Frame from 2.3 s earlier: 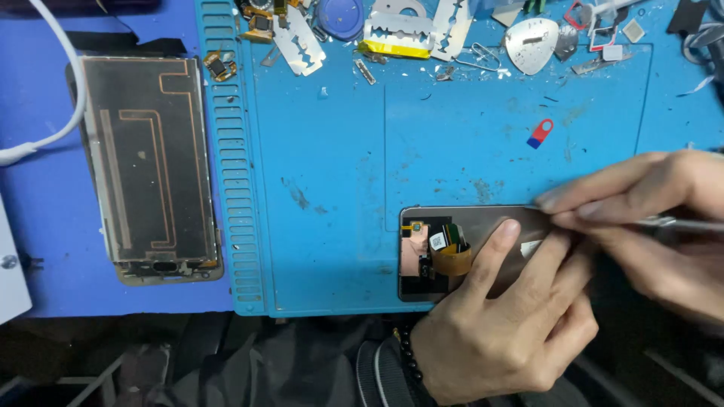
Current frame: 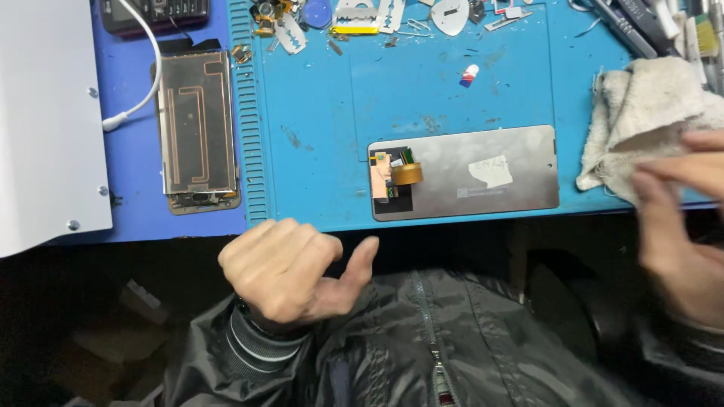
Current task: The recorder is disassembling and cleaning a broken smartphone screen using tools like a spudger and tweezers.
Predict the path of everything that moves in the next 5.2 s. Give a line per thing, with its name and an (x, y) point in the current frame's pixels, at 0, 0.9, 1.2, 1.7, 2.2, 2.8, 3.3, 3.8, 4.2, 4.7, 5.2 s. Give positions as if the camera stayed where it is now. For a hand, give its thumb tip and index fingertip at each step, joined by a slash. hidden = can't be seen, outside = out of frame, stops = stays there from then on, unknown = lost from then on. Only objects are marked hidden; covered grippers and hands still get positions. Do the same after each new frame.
cracked black smartphone screen: (464, 173) (449, 178) (447, 176) (462, 177) (466, 179) (469, 179) (472, 177) (475, 177) (467, 170) (461, 160) (489, 163)
left hand: (361, 223)/(328, 267) (422, 202)/(409, 181) (432, 202)/(404, 131) (450, 247)/(418, 171) (494, 225)/(479, 166) (467, 227)/(471, 169) (442, 225)/(336, 84) (440, 210)/(364, 89) (473, 220)/(465, 135) (477, 251)/(482, 147) (501, 206)/(485, 129)
right hand: (642, 179)/(646, 170) (441, 207)/(444, 145) (457, 177)/(441, 147) (492, 155)/(500, 147) (495, 159)/(496, 146) (508, 174)/(491, 159) (509, 184)/(496, 159) (506, 181)/(495, 160) (501, 198)/(501, 159) (501, 232)/(497, 212) (567, 220)/(563, 209)

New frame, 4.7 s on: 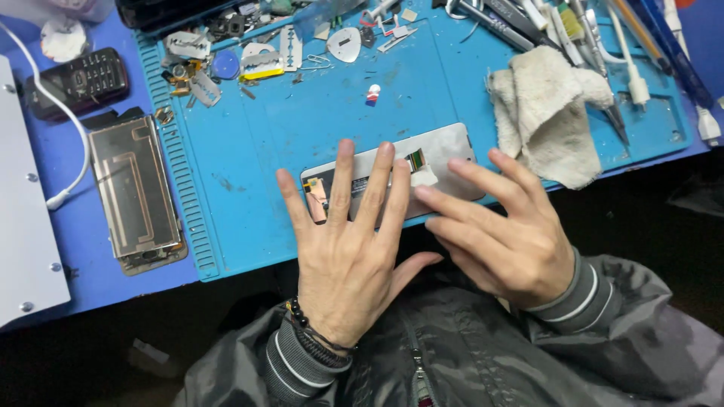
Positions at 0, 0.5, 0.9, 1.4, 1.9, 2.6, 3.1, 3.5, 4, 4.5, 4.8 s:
cracked black smartphone screen: (390, 176) (408, 176) (404, 178) (411, 176) (418, 187) (413, 193) (409, 194) (408, 194) (419, 193) (396, 178) (375, 157)
left hand: (432, 259)/(404, 162) (435, 213)/(398, 145) (462, 224)/(392, 136) (480, 213)/(401, 139) (465, 213)/(427, 144) (455, 210)/(434, 153) (450, 213)/(441, 164) (450, 213)/(434, 162) (458, 233)/(440, 167) (362, 213)/(347, 163) (332, 171)/(349, 163)
right hand: (442, 238)/(433, 219) (504, 213)/(495, 203) (500, 216)/(490, 207) (511, 216)/(512, 207) (510, 168)/(511, 160) (508, 149)/(509, 143) (515, 150)/(516, 147) (581, 104)/(581, 107) (521, 157)/(519, 150) (510, 139)/(548, 149) (511, 108)/(503, 67)

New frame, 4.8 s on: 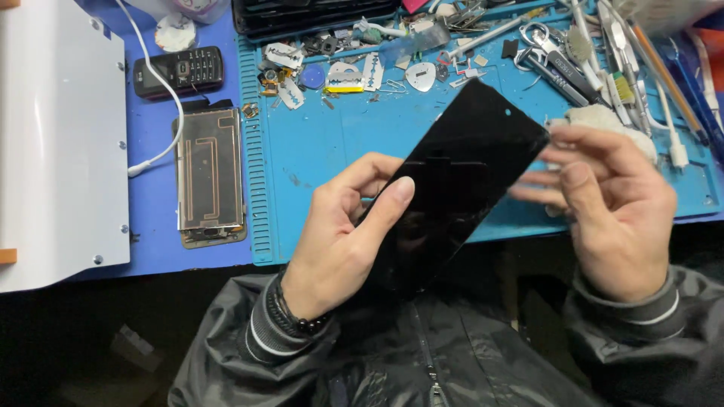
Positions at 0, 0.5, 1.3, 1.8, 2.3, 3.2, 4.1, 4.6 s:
cracked black smartphone screen: (447, 187) (523, 121) (432, 229) (396, 210) (397, 238) (427, 268) (408, 201) (393, 191)
dark precision screwdriver: (560, 85) (560, 85) (560, 85) (560, 85) (560, 85) (560, 85) (585, 77) (514, 125)
dark grey glue tube: (572, 74) (572, 74) (572, 74) (572, 74) (572, 74) (572, 74) (572, 74) (551, 148)
left hand: (406, 192)/(420, 188) (391, 202)/(402, 163) (419, 211)/(421, 184) (365, 164)/(400, 137) (381, 191)/(430, 166) (414, 228)/(454, 191) (419, 161)/(413, 111) (389, 143)/(388, 94)
right hand: (568, 165)/(560, 129) (555, 163)/(570, 118) (463, 187)/(436, 167) (435, 222)/(429, 201) (494, 181)/(510, 202) (561, 180)/(596, 94) (629, 125)/(634, 95) (592, 46)/(602, 18)

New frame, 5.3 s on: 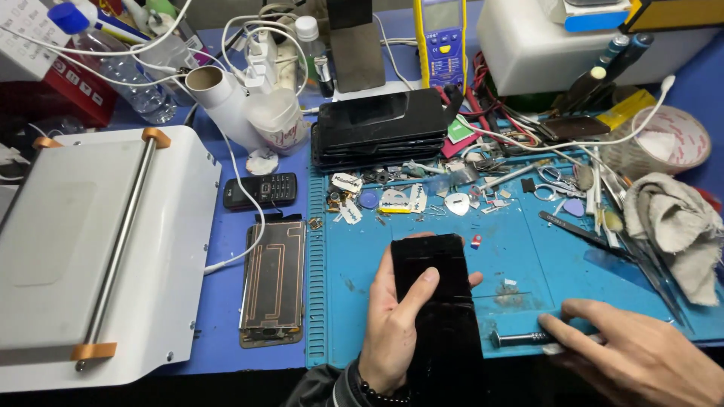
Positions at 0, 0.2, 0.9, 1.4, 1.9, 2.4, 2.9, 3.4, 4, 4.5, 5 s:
cracked black smartphone screen: (439, 322) (440, 319) (447, 324) (470, 359) (471, 350) (469, 339) (466, 339) (469, 340) stops
silver metal scalpel: hidden hidden (611, 181) (583, 231) (566, 258) (586, 275) (603, 291) (594, 289) (616, 297) (601, 286) (593, 286)
dark precision screwdriver: (532, 338) (532, 347) (580, 222) hidden hidden hidden hidden hidden hidden hidden hidden
left hand: (433, 275)/(434, 236) (436, 276)/(433, 238) (447, 283)/(447, 245) (476, 320)/(454, 262) (476, 323)/(455, 270) (471, 314)/(452, 265) (466, 316)/(450, 270) stops
right hand: (573, 358)/(548, 318) (578, 359)/(554, 334) (629, 221)/(619, 186) (577, 233)/(580, 203) (570, 243)/(559, 232) (589, 284)/(562, 269) (602, 308)/(570, 290) (597, 298)/(561, 288) (617, 302)/(587, 307) (589, 311)/(572, 286) (606, 268)/(570, 279)

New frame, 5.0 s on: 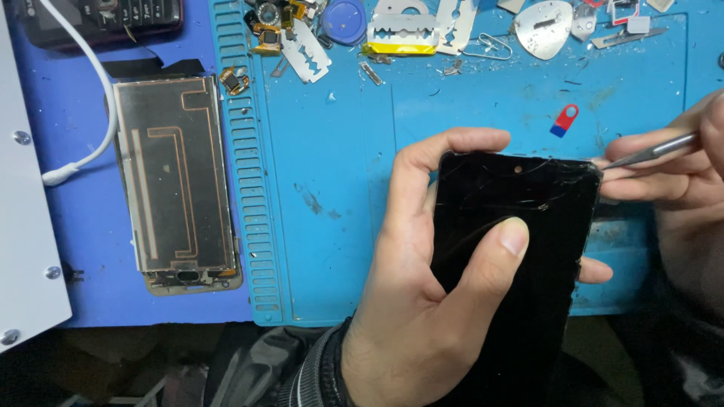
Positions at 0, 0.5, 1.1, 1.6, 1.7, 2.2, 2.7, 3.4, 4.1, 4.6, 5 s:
cracked black smartphone screen: (506, 289) (505, 289) (509, 294) (512, 298) (512, 298) (520, 297) (506, 303) stops
silver metal scalpel: (682, 142) (680, 143) (679, 143) (688, 135) (687, 133) (697, 123) (702, 114) (699, 117) (696, 123) (693, 120) (692, 110)
left hand: (520, 243)/(505, 139) (521, 240)/(510, 142) (521, 245)/(516, 143) (531, 245)/(523, 154) (529, 243)/(525, 155) (538, 249)/(535, 163) (522, 236)/(504, 135) (523, 238)/(505, 140) (526, 239)/(507, 146) (527, 243)/(511, 151) (529, 245)/(512, 149)
right hand: (723, 116)/(648, 129) (714, 129)/(655, 134) (712, 101)/(657, 126) (703, 99)/(665, 99) (697, 102)/(665, 94) (684, 113)/(640, 134) (719, 96)/(642, 124) (711, 95)/(649, 97) outside/(674, 63) (709, 94)/(664, 87) outside/(702, 60)

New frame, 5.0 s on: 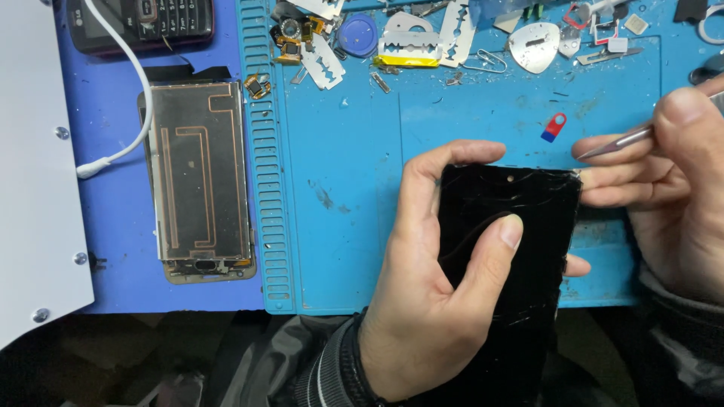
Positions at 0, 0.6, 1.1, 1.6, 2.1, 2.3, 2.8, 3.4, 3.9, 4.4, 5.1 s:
silver metal scalpel: (663, 127) (660, 134) (657, 138) (658, 131) (654, 142) (654, 145) (657, 149) (653, 144) (661, 152) (652, 138) (647, 137)
left hand: (519, 240)/(503, 154) (514, 234)/(495, 150) (511, 233)/(493, 149) (505, 227)/(485, 144) (507, 230)/(487, 147) (510, 231)/(491, 148) (511, 236)/(497, 155) (511, 238)/(493, 165) (524, 245)/(512, 168) (504, 234)/(488, 158) (504, 239)/(492, 151)
right hand: (695, 101)/(670, 83) (686, 106)/(649, 98) (686, 110)/(654, 105) (694, 110)/(598, 137) (686, 112)/(628, 132) (686, 115)/(648, 118) (683, 118)/(642, 103) (664, 122)/(605, 155) (671, 121)/(647, 104) (670, 117)/(610, 148) (660, 113)/(611, 132)

